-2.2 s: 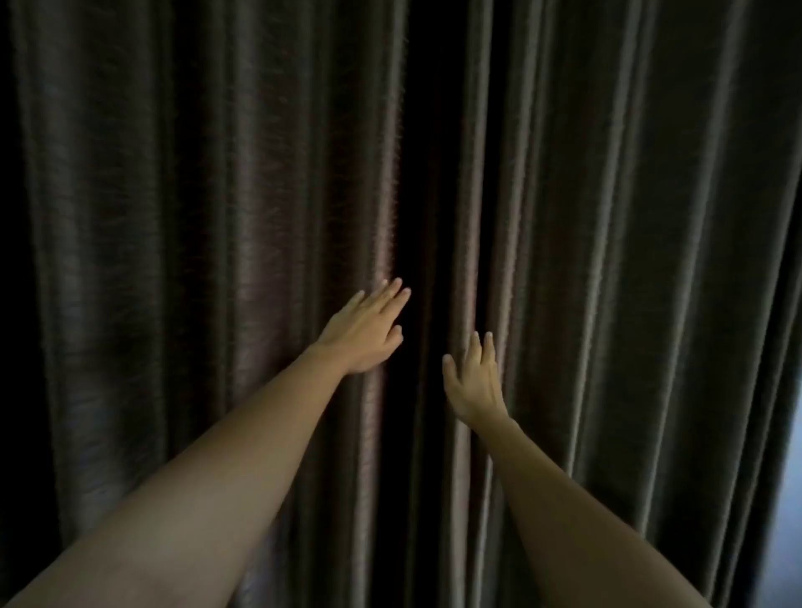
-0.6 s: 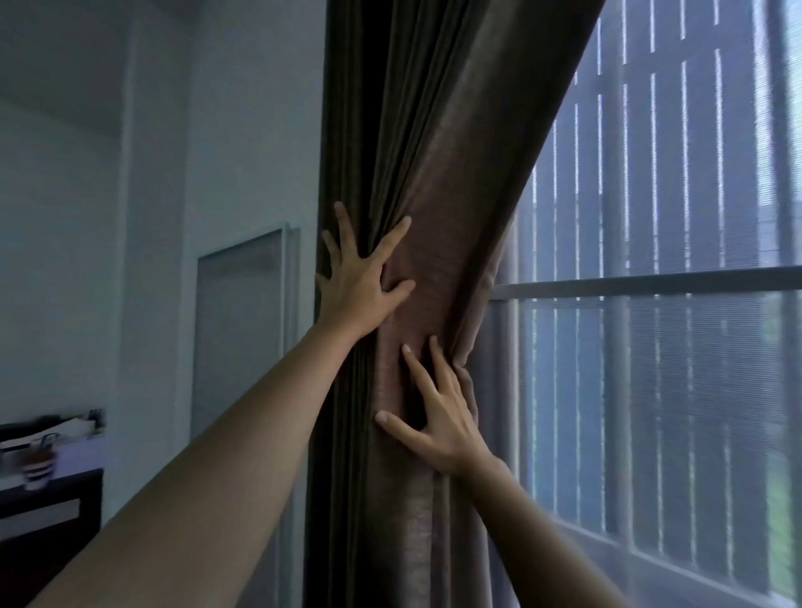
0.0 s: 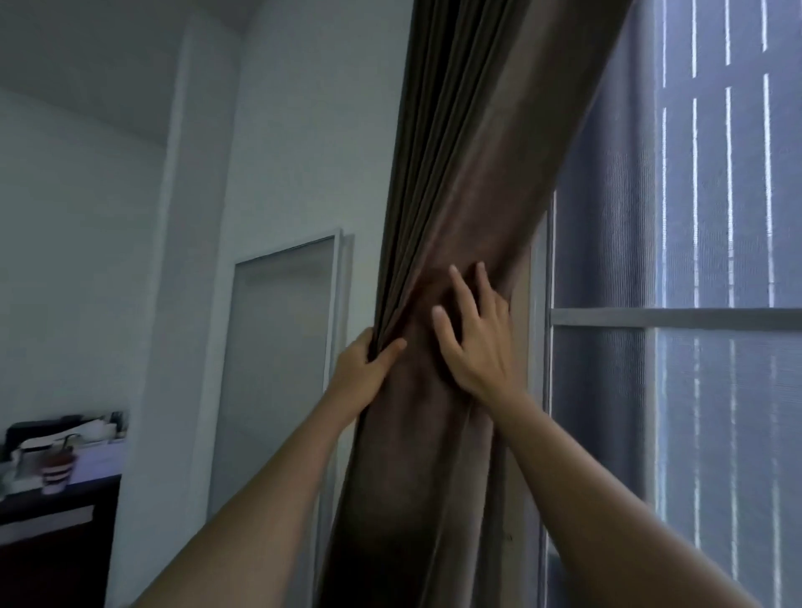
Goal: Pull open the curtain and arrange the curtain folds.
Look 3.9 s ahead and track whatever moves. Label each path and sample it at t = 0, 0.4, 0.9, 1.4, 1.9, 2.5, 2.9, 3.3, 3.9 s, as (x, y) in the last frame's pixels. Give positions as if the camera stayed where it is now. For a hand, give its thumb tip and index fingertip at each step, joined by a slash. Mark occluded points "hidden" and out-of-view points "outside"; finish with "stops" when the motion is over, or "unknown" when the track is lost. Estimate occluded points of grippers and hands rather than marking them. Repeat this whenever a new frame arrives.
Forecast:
brown pleated curtain panel: (445, 288) (400, 265) (463, 272) (662, 341) hidden hidden hidden hidden hidden
left hand: (405, 340)/(398, 328) (362, 342)/(362, 368) (440, 346)/(393, 290) outside unknown
right hand: (441, 307)/(456, 265) (386, 281)/(398, 253) (485, 294)/(481, 276) unknown

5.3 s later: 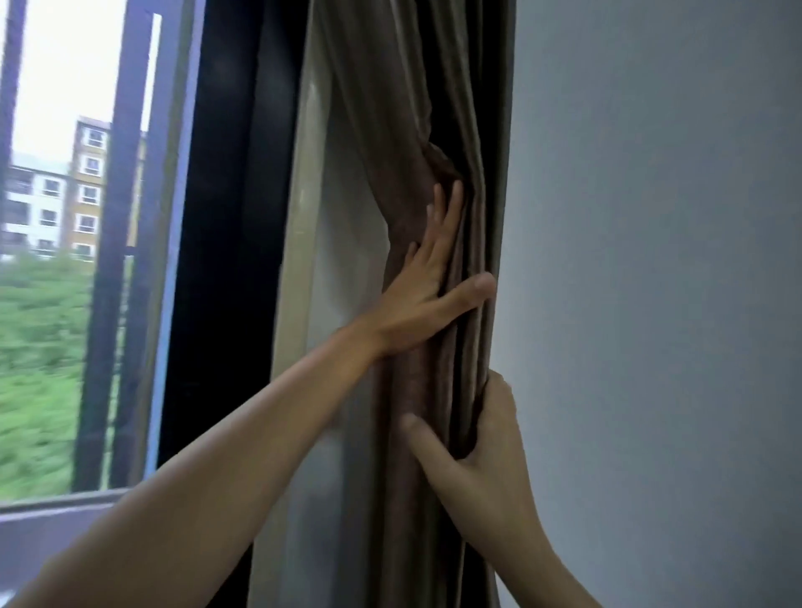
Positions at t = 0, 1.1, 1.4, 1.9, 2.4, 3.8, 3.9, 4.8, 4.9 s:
brown pleated curtain panel: (439, 288) (125, 489) (163, 547) outside outside outside outside outside outside
left hand: (498, 274)/(457, 183) outside/(72, 510) outside/(177, 605) outside/(313, 601) outside/(239, 554) outside outside outside outside
right hand: (420, 419)/(440, 376) (294, 469)/(235, 426) outside/(161, 574) outside/(293, 597) (454, 580)/(449, 513) outside outside outside outside

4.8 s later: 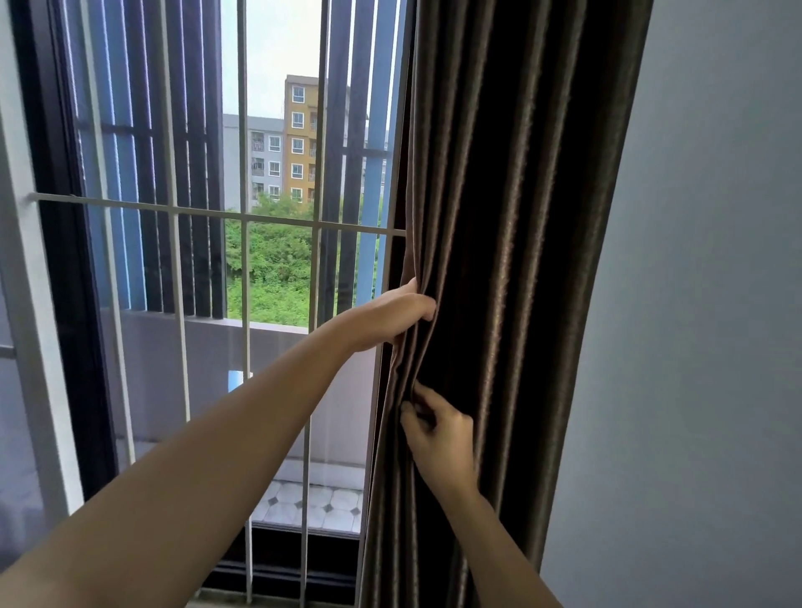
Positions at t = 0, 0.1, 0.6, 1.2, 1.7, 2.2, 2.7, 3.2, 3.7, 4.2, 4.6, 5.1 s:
brown pleated curtain panel: (499, 295) (501, 292) (501, 299) (498, 304) (507, 310) (506, 297) (505, 299) (466, 295) (464, 288) (475, 269) (469, 264) (460, 265)
left hand: (432, 315)/(438, 309) (442, 315)/(445, 303) (424, 316)/(438, 288) (440, 318)/(441, 293) (437, 318)/(439, 282) (439, 319)/(441, 300) (446, 319)/(443, 319) (450, 318)/(456, 306) (473, 326)/(474, 314) (449, 334)/(461, 322) (433, 341)/(453, 319) (434, 308)/(440, 304)
right hand: (407, 410)/(411, 381) (402, 415)/(404, 388) (459, 329)/(483, 286) (412, 425)/(417, 396) (481, 322)/(546, 292) (434, 428)/(426, 407) (493, 390)/(525, 357) (471, 416)/(447, 369) (427, 447)/(422, 383) (509, 301)/(460, 298) (507, 285)/(456, 301) (483, 290)/(449, 292)

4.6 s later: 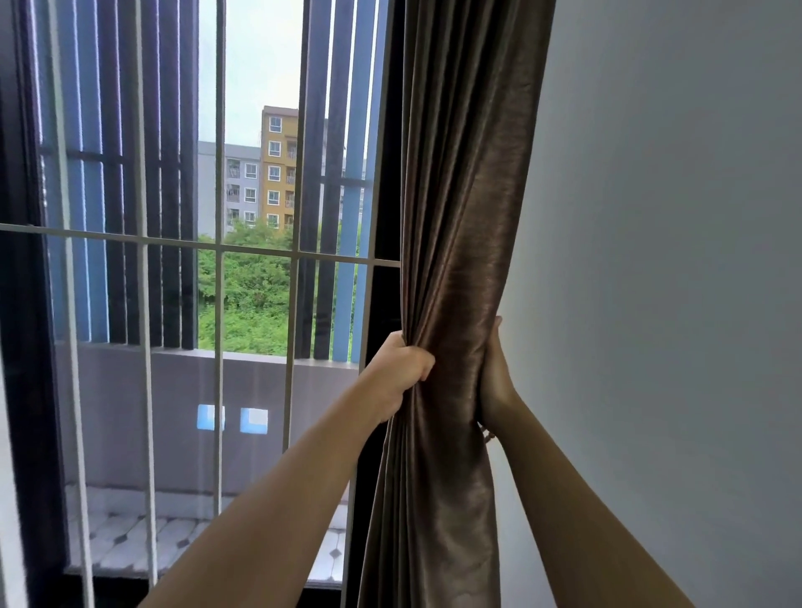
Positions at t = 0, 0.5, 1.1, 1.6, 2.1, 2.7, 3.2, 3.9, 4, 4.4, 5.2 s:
brown pleated curtain panel: (451, 295) (443, 296) (458, 294) (456, 306) (544, 367) (594, 363) (494, 373) (473, 376) (475, 378) (477, 384) (455, 360)
brown fabric curtain tieback: (488, 488) (488, 488) (488, 488) (488, 488) (488, 488) (484, 554) (407, 509) (373, 522) (367, 528) (340, 502) (455, 595)
left hand: (417, 375)/(437, 351) (417, 340)/(423, 336) (437, 342)/(447, 339) (449, 349)/(460, 340) (448, 419)/(450, 421) (483, 475)/(474, 476) (432, 463)/(420, 478) (372, 475)/(381, 470) (368, 476)/(375, 480) (377, 489)/(358, 483) (473, 473)/(472, 495)
right hand: (490, 315)/(439, 332) (466, 321)/(432, 324) (377, 388)/(428, 346) (403, 410)/(436, 361) (511, 423)/(526, 384) (567, 403)/(565, 385) (464, 404)/(477, 369) (441, 417)/(466, 377) (443, 418)/(466, 378) (444, 421)/(467, 380) (423, 357)/(467, 318)

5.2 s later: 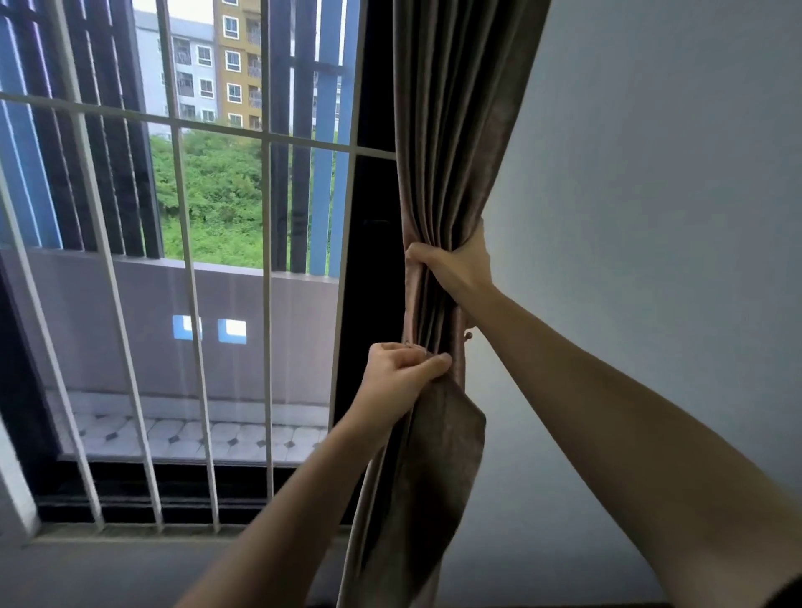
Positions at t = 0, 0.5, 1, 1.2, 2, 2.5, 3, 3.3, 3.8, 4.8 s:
brown pleated curtain panel: (441, 257) (445, 232) (441, 223) (441, 219) (453, 239) (455, 236) (453, 243) (447, 249) (451, 241) (436, 252)
brown fabric curtain tieback: (439, 445) (486, 401) (509, 391) (479, 397) (484, 362) (451, 373) (456, 374) (450, 379) (453, 373) (427, 353)
left hand: (453, 360)/(450, 380) (457, 369)/(457, 367) (475, 331)/(408, 304) (459, 325)/(404, 307) (468, 340)/(421, 311) (436, 336)/(420, 298) (428, 338)/(430, 334) (416, 339)/(412, 330) (415, 332)/(405, 333) (388, 329)/(389, 329)
right hand: (409, 253)/(456, 215) (411, 248)/(432, 225) (406, 246)/(425, 227) (414, 270)/(424, 236) (470, 309)/(463, 301) (470, 308)/(441, 316) (473, 309)/(445, 314) (456, 371)/(454, 322) (423, 382)/(447, 315) (415, 359)/(431, 319)

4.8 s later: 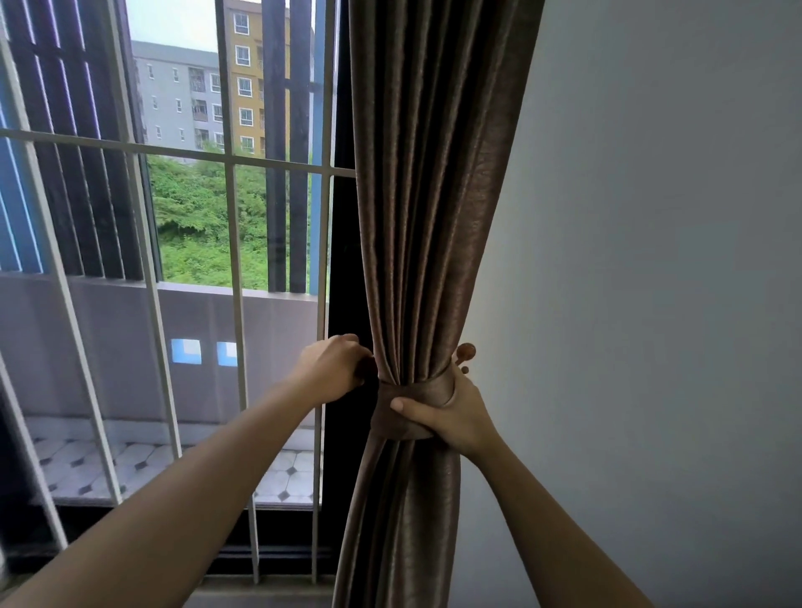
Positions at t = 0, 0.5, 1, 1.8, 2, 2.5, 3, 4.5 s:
brown pleated curtain panel: (420, 282) (425, 280) (411, 287) (410, 287) (408, 282) (401, 271) (397, 261) (398, 282)
brown fabric curtain tieback: (403, 409) (403, 412) (391, 409) (459, 403) (451, 381) (452, 371) (443, 370) (432, 370)
left hand: (370, 368)/(371, 367) (375, 343)/(371, 346) (334, 410)/(301, 421) (441, 401)/(452, 379) (440, 390)/(439, 372) (425, 396)/(437, 368) (424, 392)/(432, 368) (414, 385)/(428, 366)
right hand: (395, 409)/(417, 357) (400, 401)/(425, 345) (401, 428)/(418, 366) (452, 437)/(450, 400) (476, 385)/(468, 378) (480, 366)/(470, 363) (471, 365)/(460, 368) (455, 379)/(459, 373)

